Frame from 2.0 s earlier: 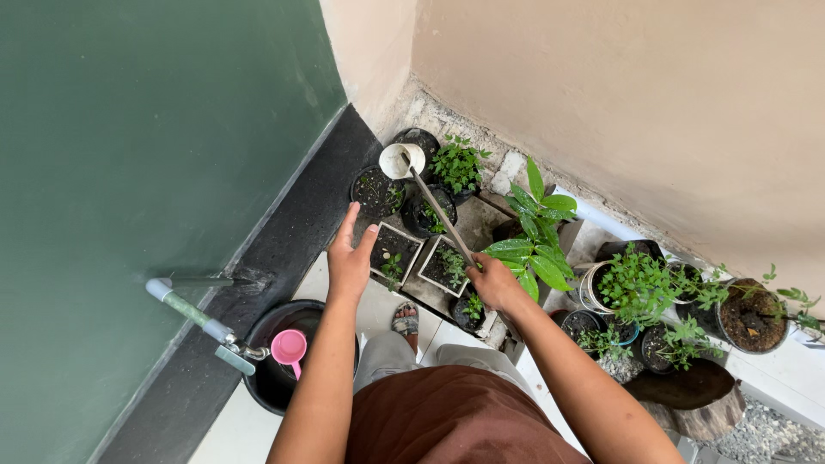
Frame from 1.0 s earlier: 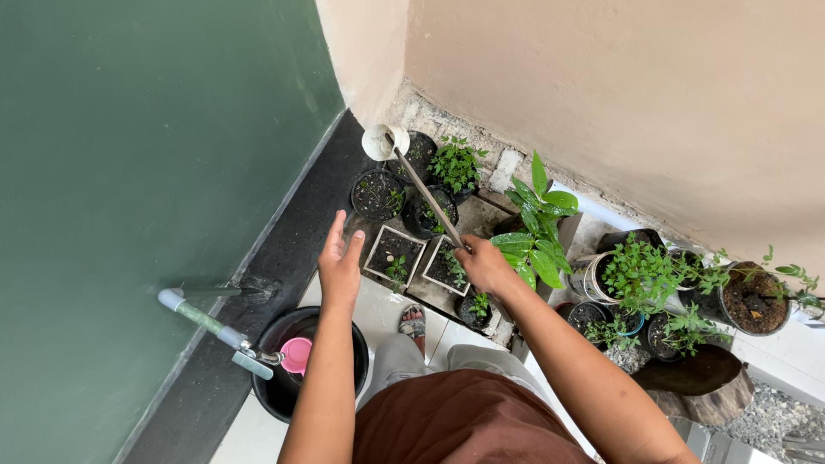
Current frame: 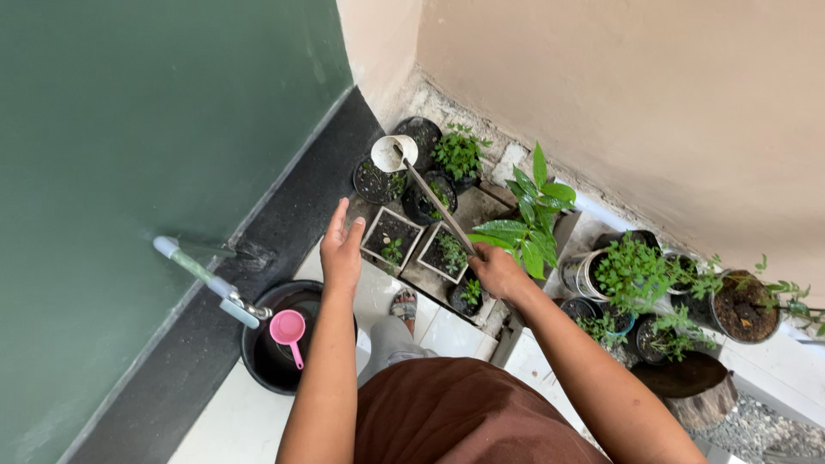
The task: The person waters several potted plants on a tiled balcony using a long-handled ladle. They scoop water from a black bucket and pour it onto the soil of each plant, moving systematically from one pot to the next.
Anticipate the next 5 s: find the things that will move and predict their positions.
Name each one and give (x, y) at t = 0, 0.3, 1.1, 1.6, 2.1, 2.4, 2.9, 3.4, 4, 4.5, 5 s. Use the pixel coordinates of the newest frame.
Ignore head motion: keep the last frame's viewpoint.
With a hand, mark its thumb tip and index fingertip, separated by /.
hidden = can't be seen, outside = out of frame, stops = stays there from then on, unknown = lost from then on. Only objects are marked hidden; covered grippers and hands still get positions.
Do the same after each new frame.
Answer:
long-handled ladle with white cup: (433, 198) (436, 236) (451, 282) (473, 279) (525, 302) (533, 304) (523, 306) (512, 306) (514, 308) (507, 314) (511, 318)
left hand: (359, 221)/(345, 201) (367, 243)/(353, 224) (385, 317)/(367, 288) (394, 333)/(374, 303) (430, 317)/(408, 283) (435, 318)/(414, 283) (435, 313)/(416, 277) (441, 285)/(425, 247) (442, 276)/(431, 240) (445, 291)/(437, 252) (443, 295)/(436, 258)
right hand: (471, 259)/(470, 249) (476, 294)/(476, 288) (487, 342)/(485, 334) (509, 344)/(506, 333) (553, 370)/(549, 358) (557, 375)/(556, 363) (545, 377)/(545, 365) (531, 377)/(534, 364) (533, 382)/(533, 369) (526, 387)/(527, 378) (529, 394)/(530, 382)

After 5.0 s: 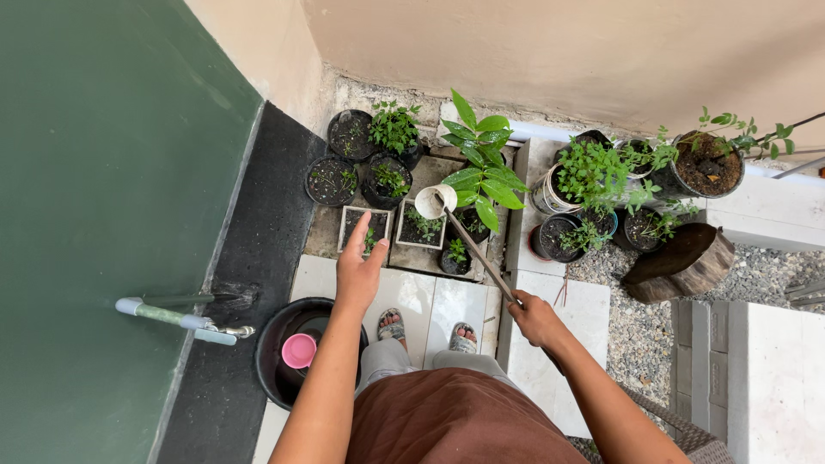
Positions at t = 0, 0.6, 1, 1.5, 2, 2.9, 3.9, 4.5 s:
long-handled ladle with white cup: (472, 246) (470, 240) (472, 224) (463, 222) (466, 226) (360, 335) (347, 365) (440, 319)
left hand: (385, 241)/(369, 212) (378, 258)/(358, 231) (367, 259)/(340, 236) (347, 301)/(320, 275) (309, 339)/(287, 307) (334, 324)/(309, 288) (324, 394)/(318, 386) (381, 340)/(368, 319)
right hand: (511, 304)/(512, 296) (512, 293)/(512, 287) (514, 273)/(515, 265) (506, 271)/(507, 262) (494, 281)/(499, 271) (396, 365)/(394, 354) (377, 390)/(372, 391) (475, 379)/(464, 376)

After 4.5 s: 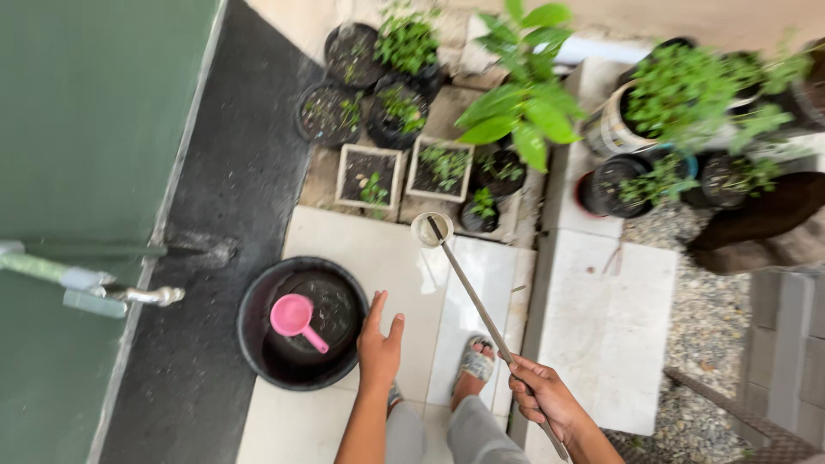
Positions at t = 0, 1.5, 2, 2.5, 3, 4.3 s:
long-handled ladle with white cup: (470, 291) (705, 210) (711, 149) (757, 29) (745, 4) outside
left hand: (400, 318)/(384, 293) (465, 218)/(434, 168) (471, 141)/(443, 86) (452, 107)/(425, 49) (477, 84)/(452, 21) (571, 78)/(554, 10)
right hand: (514, 364)/(500, 359) (738, 312)/(709, 293) (728, 251)/(704, 235) (743, 132)/(723, 125) (730, 108)/(714, 100) outside

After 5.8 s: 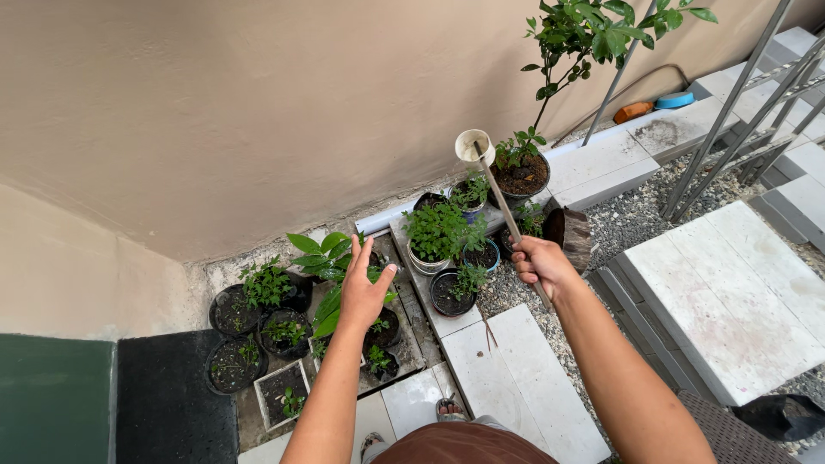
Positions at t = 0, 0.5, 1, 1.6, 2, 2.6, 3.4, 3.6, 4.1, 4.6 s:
long-handled ladle with white cup: (499, 195) (508, 219) (513, 228) (515, 276) (532, 302) (522, 252) (576, 227) (587, 226) (557, 215) (540, 201)
left hand: (395, 267)/(369, 235) (401, 272)/(376, 238) (406, 286)/(384, 252) (405, 295)/(386, 261) (416, 299)/(399, 265) (423, 298)/(405, 265) (438, 277)/(419, 248) (439, 274)/(420, 243) (440, 259)/(425, 228) (418, 258)/(402, 231)
right hand: (517, 245)/(510, 241) (533, 275)/(523, 268) (533, 290)/(525, 282) (539, 347)/(529, 336) (553, 379)/(541, 367) (539, 318)/(530, 307) (592, 292)/(582, 284) (601, 292)/(593, 284) (569, 278)/(560, 271) (557, 266)/(547, 257)

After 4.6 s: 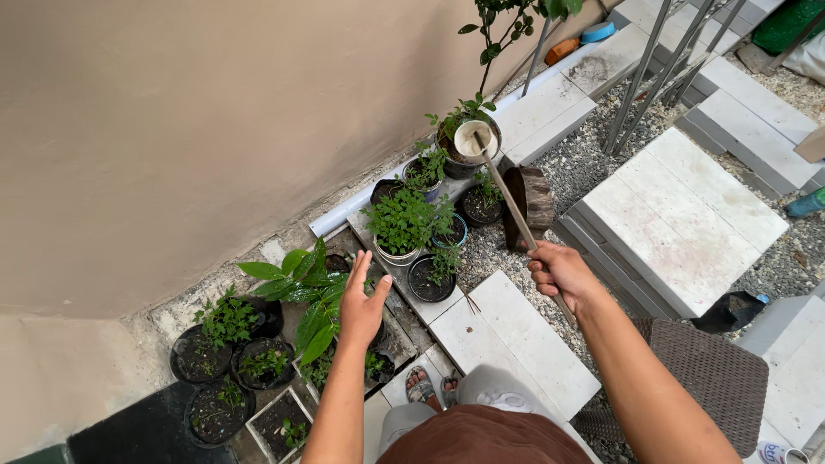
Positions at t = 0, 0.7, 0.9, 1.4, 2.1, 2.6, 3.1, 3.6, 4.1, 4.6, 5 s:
long-handled ladle with white cup: (504, 189) (491, 151) (486, 150) (498, 105) (487, 90) (467, 105) (479, 97) (481, 83) (486, 97) (484, 96) (495, 85)
left hand: (389, 275)/(367, 249) (383, 266)/(358, 240) (391, 251)/(364, 227) (421, 232)/(388, 215) (416, 219)/(383, 202) (400, 208)/(369, 190) (409, 191)/(378, 173) (421, 182)/(389, 165) (429, 181)/(397, 165) stops
right hand: (533, 254)/(521, 245) (513, 208)/(506, 203) (514, 204)/(507, 198) (532, 158)/(527, 158) (523, 142)/(517, 141) (511, 159)/(502, 156) (522, 147)/(516, 146) (529, 136)/(518, 135) (534, 143)/(522, 142) (533, 141)/(522, 140) (539, 134)/(528, 134)

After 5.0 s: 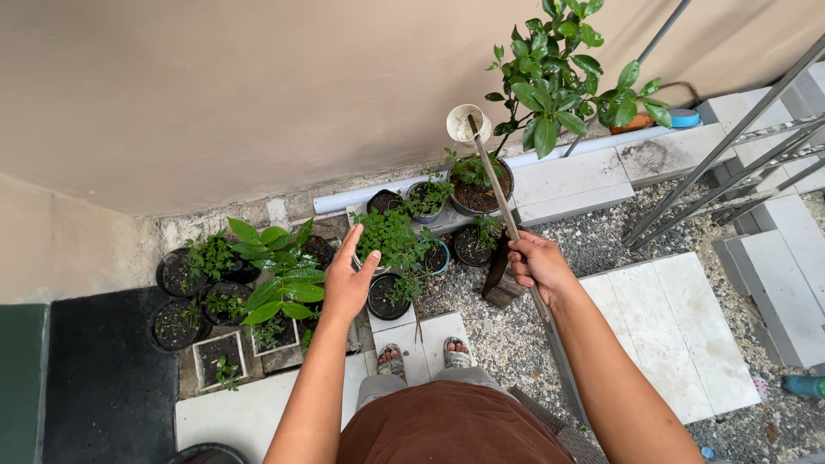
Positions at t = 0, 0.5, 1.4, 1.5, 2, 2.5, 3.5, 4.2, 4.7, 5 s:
long-handled ladle with white cup: (492, 177) (478, 179) (477, 181) (483, 187) (504, 204) (503, 201) (512, 198) (550, 203) (575, 189) (581, 180)
left hand: (377, 253)/(358, 224) (380, 255)/(362, 226) (373, 264)/(354, 237) (376, 263)/(357, 236) (397, 259)/(382, 229) (399, 260)/(385, 230) (406, 257)/(393, 227) (402, 259)/(390, 231) stops
right hand: (513, 244)/(505, 237) (503, 246)/(495, 238) (505, 247)/(498, 242) (509, 255)/(504, 249) (523, 276)/(516, 267) (522, 274)/(514, 261) (533, 271)/(525, 258) (559, 262)/(552, 256) (577, 236)/(577, 237) (582, 221)/(581, 222)

